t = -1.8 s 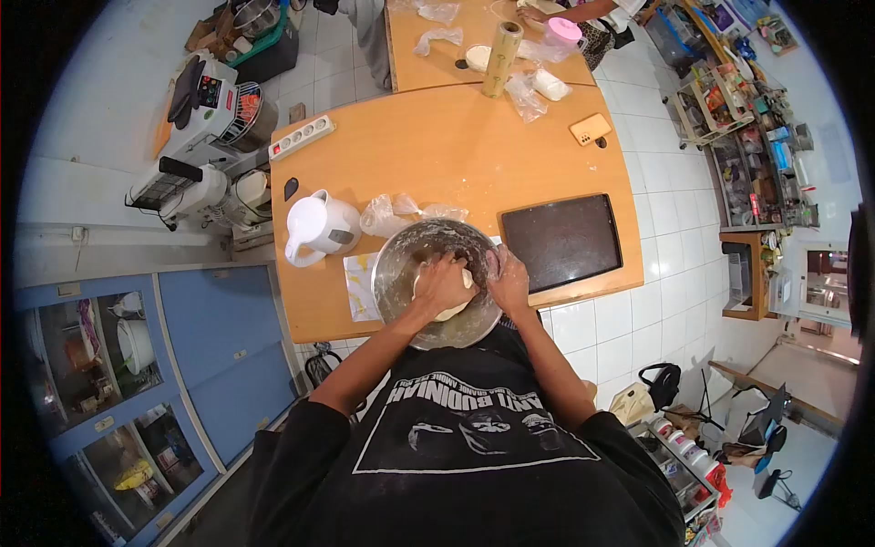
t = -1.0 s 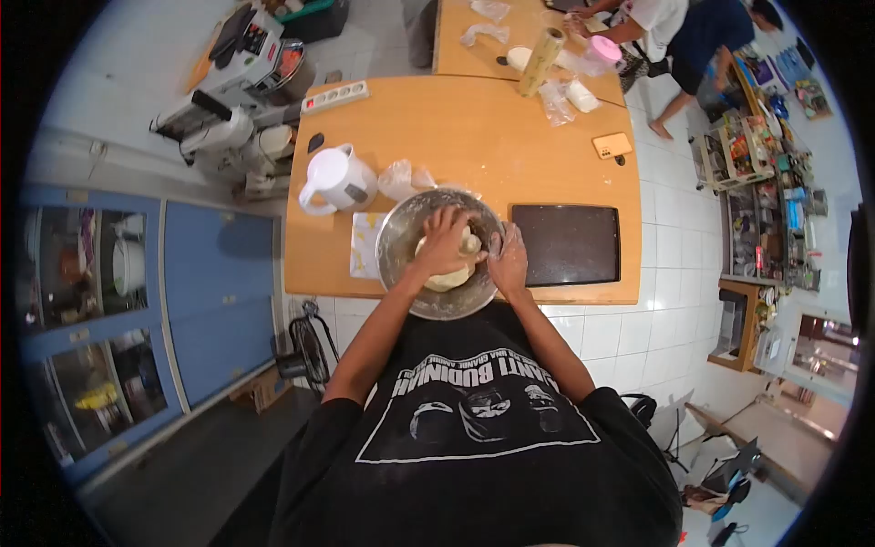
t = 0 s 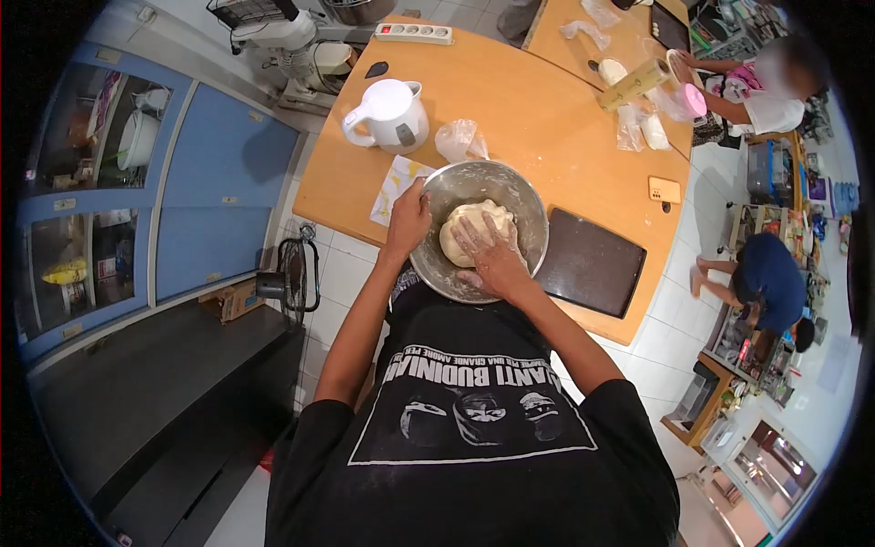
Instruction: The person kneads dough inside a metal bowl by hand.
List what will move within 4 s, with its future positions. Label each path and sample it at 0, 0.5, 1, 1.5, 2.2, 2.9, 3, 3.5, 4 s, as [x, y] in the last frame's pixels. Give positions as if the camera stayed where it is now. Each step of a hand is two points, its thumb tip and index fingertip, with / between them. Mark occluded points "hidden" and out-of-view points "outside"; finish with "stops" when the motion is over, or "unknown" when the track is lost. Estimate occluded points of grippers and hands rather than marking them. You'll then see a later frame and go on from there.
right hand: [461, 278]/[455, 229] [443, 270]/[439, 215] [457, 267]/[461, 225] [450, 270]/[444, 222] [477, 274]/[485, 239] [469, 276]/[480, 248] [473, 270]/[484, 248] [470, 261]/[490, 223] [493, 226]/[499, 204]

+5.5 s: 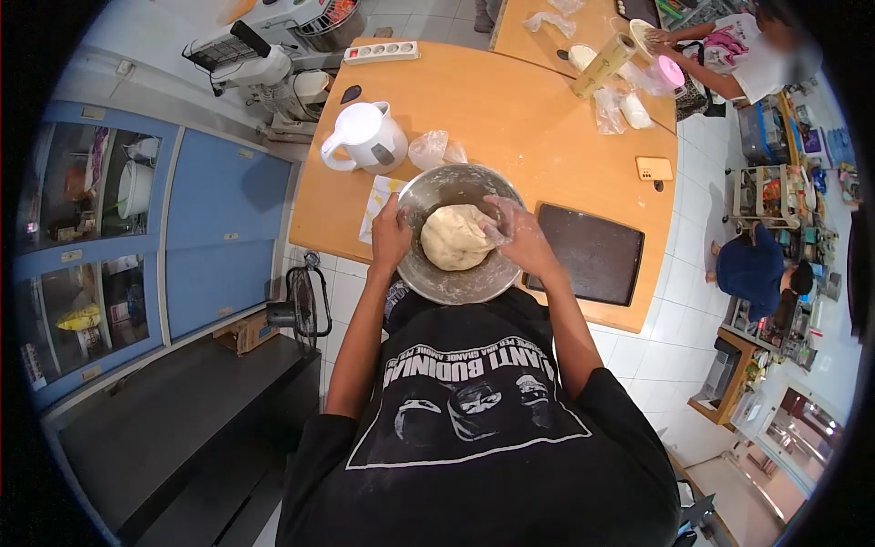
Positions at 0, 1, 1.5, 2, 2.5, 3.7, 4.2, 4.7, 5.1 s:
ball of pale dough: [458, 237] [453, 240] [454, 241] [469, 230] [472, 249] [471, 243] [470, 242] [463, 237] [455, 234]
right hand: [482, 224]/[489, 201] [450, 204]/[462, 206] [448, 222]/[463, 215] [463, 262]/[465, 241] [468, 234]/[472, 212] [440, 248]/[447, 226] [441, 242]/[451, 225] [457, 274]/[456, 237] [471, 234]/[475, 218]

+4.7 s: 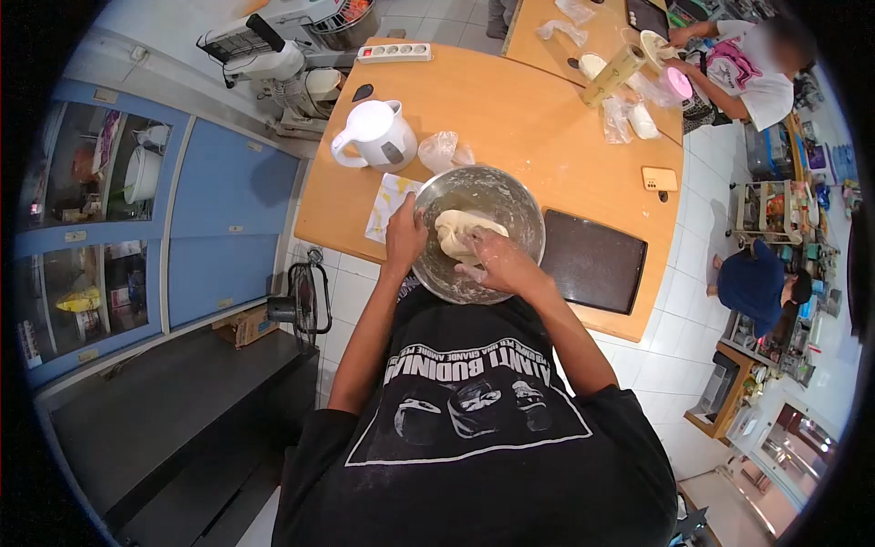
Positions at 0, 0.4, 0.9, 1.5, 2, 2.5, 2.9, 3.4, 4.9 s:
ball of pale dough: [469, 237] [462, 233] [458, 227] [464, 232] [467, 233] [469, 257] [468, 254] [468, 248] [464, 227]
right hand: [461, 273]/[462, 237] [478, 234]/[482, 218] [434, 209]/[463, 194] [450, 204]/[462, 208] [457, 241]/[474, 232] [485, 225]/[488, 211] [436, 261]/[459, 217] [446, 239]/[459, 220] [453, 216]/[479, 202]

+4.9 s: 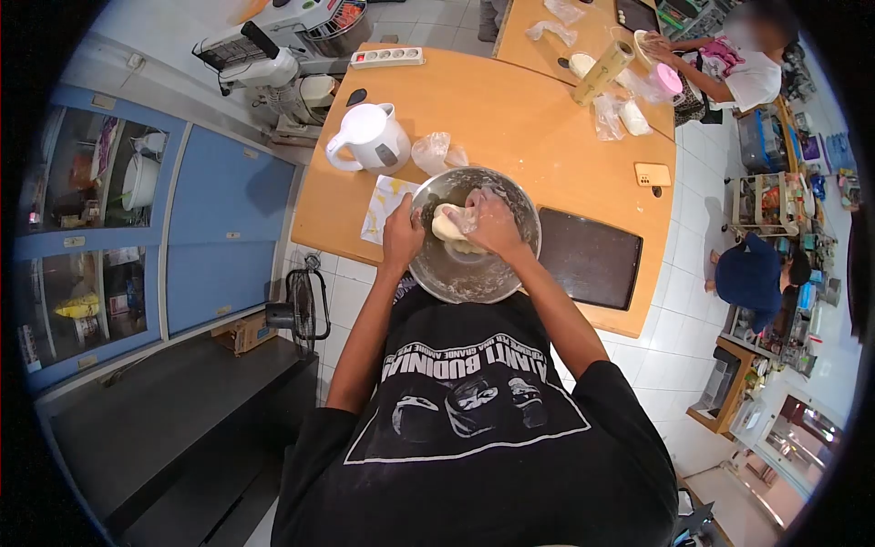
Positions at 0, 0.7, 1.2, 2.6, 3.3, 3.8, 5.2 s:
ball of pale dough: [458, 226] [454, 228] [451, 238] [477, 245] [475, 260] [458, 233] [455, 232]
right hand: [447, 215]/[472, 200] [442, 216]/[468, 207] [446, 233]/[463, 229] [441, 243]/[461, 214] [439, 251]/[462, 240] [460, 266]/[461, 250] [439, 236]/[459, 212]

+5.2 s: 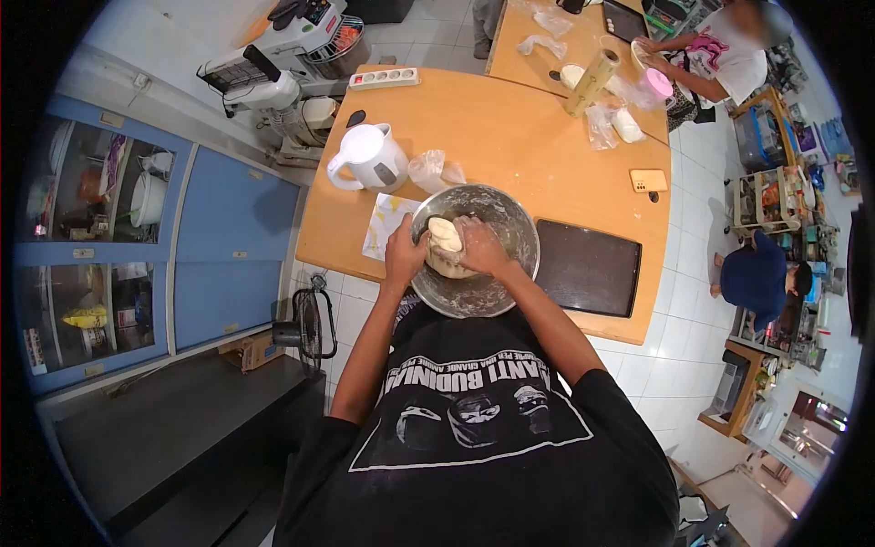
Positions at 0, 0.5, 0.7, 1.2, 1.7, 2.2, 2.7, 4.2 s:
ball of pale dough: [453, 246] [462, 247] [468, 250] [475, 248] [474, 252] [477, 251] [464, 247] [458, 243]
left hand: [427, 232]/[416, 221] [423, 234]/[418, 222] [425, 232]/[420, 222] [425, 233]/[420, 217] [427, 229]/[421, 220] [430, 230]/[424, 214] [424, 230]/[418, 211] [426, 212]/[427, 210]
right hand: [436, 250]/[456, 227] [460, 266]/[477, 251] [472, 262]/[482, 252] [446, 235]/[455, 207] [455, 258]/[452, 237] [449, 247]/[458, 233] [459, 269]/[476, 257] [430, 232]/[448, 221]

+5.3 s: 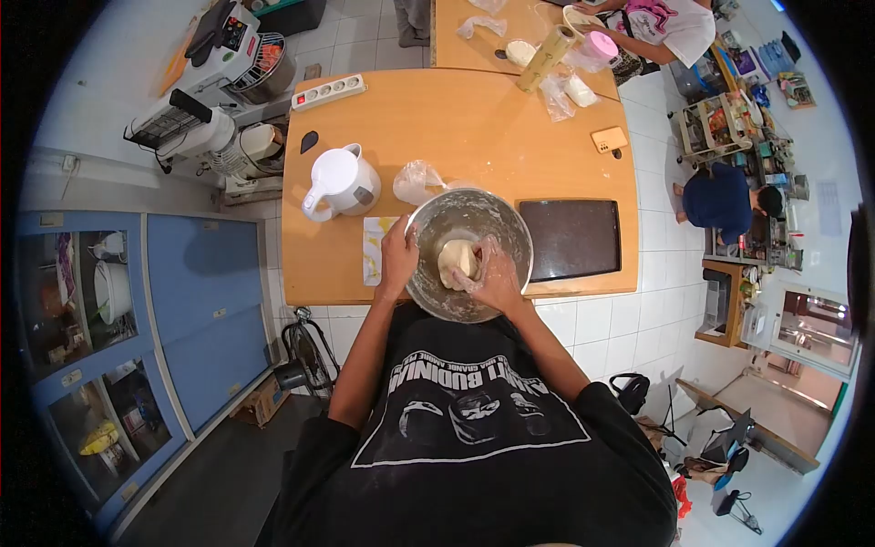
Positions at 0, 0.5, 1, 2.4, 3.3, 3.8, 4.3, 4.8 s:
right hand: [453, 271]/[475, 249] [444, 261]/[458, 233] [450, 229]/[460, 225] [440, 267]/[452, 246] [459, 260]/[479, 243] [448, 269]/[446, 234] [450, 251]/[451, 229] [441, 237]/[446, 221]

